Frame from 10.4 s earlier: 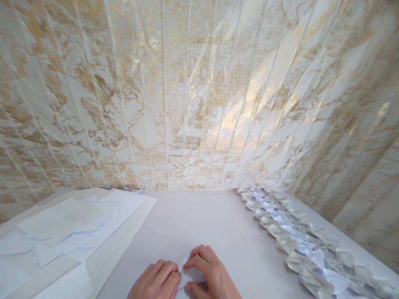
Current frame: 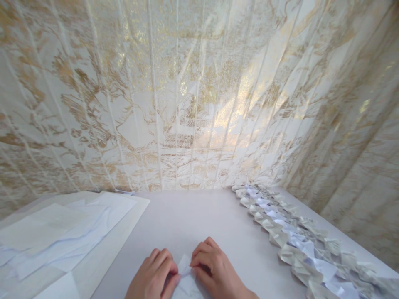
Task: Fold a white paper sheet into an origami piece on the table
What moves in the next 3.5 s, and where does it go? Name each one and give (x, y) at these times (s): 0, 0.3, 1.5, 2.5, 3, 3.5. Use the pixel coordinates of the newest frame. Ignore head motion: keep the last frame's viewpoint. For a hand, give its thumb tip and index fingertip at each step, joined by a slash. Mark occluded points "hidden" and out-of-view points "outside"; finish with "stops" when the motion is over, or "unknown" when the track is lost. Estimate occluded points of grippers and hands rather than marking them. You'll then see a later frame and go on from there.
left hand: (176, 272)/(175, 282) (173, 273)/(174, 283) (172, 273)/(185, 261) unknown
right hand: (196, 270)/(189, 275) (194, 270)/(193, 273) (208, 272)/(194, 260) outside/(183, 276) (187, 266)/(192, 277) (199, 277)/(197, 279)

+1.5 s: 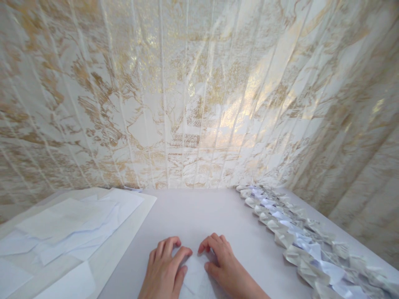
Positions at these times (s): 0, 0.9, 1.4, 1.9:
right hand: (214, 269)/(200, 256) (189, 294)/(189, 271) (193, 262)/(198, 273) (205, 272)/(202, 275)

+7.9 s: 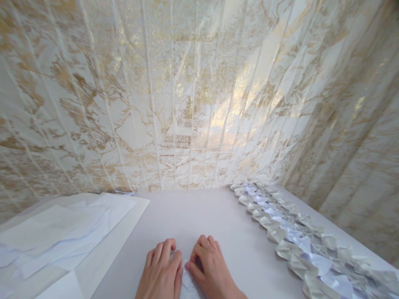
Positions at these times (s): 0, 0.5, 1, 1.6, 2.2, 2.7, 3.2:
left hand: (175, 265)/(181, 266) (171, 271)/(179, 269) (175, 271)/(189, 258) (178, 268)/(181, 269) (170, 273)/(176, 278) (179, 280)/(181, 283) (180, 270)/(182, 276)
right hand: (191, 265)/(191, 267) (199, 264)/(192, 261) (204, 271)/(191, 255) (196, 270)/(190, 272) (200, 272)/(190, 274) (200, 279)/(191, 282) (199, 269)/(196, 273)

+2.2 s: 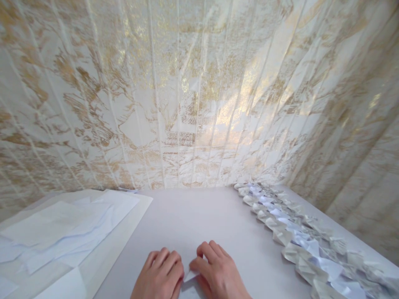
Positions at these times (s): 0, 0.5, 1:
left hand: (174, 272)/(180, 277) (182, 279)/(185, 282) (184, 269)/(186, 275)
right hand: (204, 271)/(194, 273) (204, 279)/(195, 281) (204, 268)/(201, 273)

